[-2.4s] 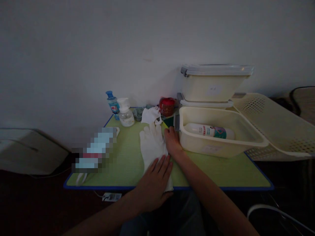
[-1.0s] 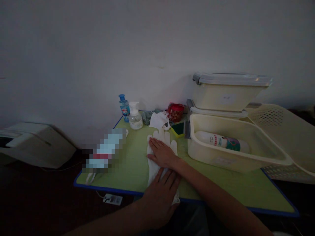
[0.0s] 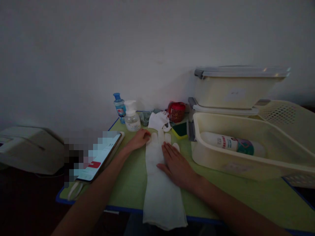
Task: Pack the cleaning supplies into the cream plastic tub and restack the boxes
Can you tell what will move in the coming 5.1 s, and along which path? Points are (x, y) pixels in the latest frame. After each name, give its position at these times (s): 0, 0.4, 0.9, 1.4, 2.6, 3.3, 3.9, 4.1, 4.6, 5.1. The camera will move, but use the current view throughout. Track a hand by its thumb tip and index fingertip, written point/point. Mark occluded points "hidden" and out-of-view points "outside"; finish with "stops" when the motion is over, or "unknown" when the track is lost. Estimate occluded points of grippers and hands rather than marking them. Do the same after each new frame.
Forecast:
left hand: (148, 137)/(150, 136) (150, 137)/(149, 138) (151, 136)/(147, 133) (151, 138)/(147, 134) (149, 134)/(150, 135) (154, 133)/(154, 133) stops
right hand: (157, 164)/(161, 146) (157, 164)/(160, 147) (158, 164)/(161, 147) (157, 164)/(159, 147) (147, 190)/(147, 159) (147, 189)/(147, 159) unknown

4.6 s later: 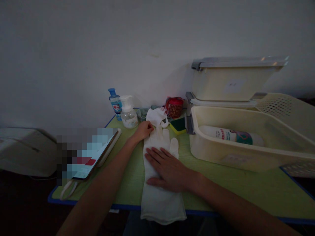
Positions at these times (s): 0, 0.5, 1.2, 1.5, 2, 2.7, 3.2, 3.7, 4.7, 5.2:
left hand: (152, 128)/(152, 129) (152, 127)/(153, 129) (153, 126)/(160, 126) (159, 120)/(159, 125) (159, 127)/(159, 127) (160, 129)/(158, 127) (159, 127)/(157, 123) (158, 126)/(161, 128) (164, 127)/(165, 129) (164, 128)/(165, 128)

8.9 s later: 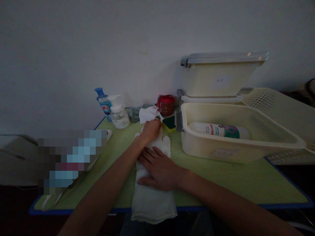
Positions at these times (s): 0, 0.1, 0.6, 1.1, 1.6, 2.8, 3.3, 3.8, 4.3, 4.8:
left hand: (157, 126)/(159, 126) (157, 126)/(160, 125) (157, 125)/(159, 127) (159, 126)/(161, 126) (159, 126)/(161, 124) (159, 125)/(161, 127) (160, 125)/(161, 127) (164, 128)/(168, 128) (163, 141)/(165, 140) (164, 141)/(167, 142)

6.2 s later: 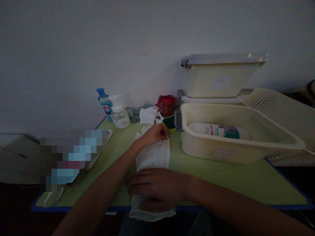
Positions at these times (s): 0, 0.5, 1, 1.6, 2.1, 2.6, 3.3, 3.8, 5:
left hand: (166, 138)/(166, 137) (167, 135)/(167, 136) (169, 132)/(169, 138) (166, 137)/(169, 138) (167, 136)/(170, 138) (165, 138)/(167, 139) (167, 136)/(171, 133) (170, 136)/(171, 140) (162, 154)/(165, 138)
right hand: (140, 209)/(130, 193) (140, 209)/(129, 194) (139, 209)/(129, 194) (140, 209)/(130, 192) (140, 209)/(130, 192) (139, 209)/(129, 192) (139, 207)/(129, 192) (139, 206)/(129, 192) (150, 230)/(125, 202)

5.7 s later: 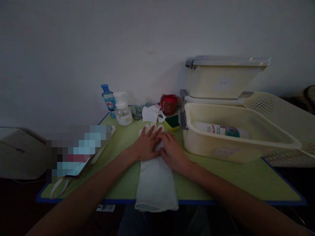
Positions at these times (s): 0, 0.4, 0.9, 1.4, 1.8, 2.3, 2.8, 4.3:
left hand: (161, 151)/(165, 135) (165, 159)/(164, 136) (144, 128)/(143, 129) (142, 129)/(143, 129) (141, 127)/(142, 128) (141, 128)/(144, 128) (142, 128)/(144, 129) (172, 162)/(164, 137)
right hand: (163, 148)/(155, 140) (171, 144)/(162, 131) (149, 170)/(151, 169) (150, 205)/(154, 200) (149, 204)/(152, 205) (152, 205)/(154, 209) (153, 206)/(154, 208) (171, 138)/(164, 129)

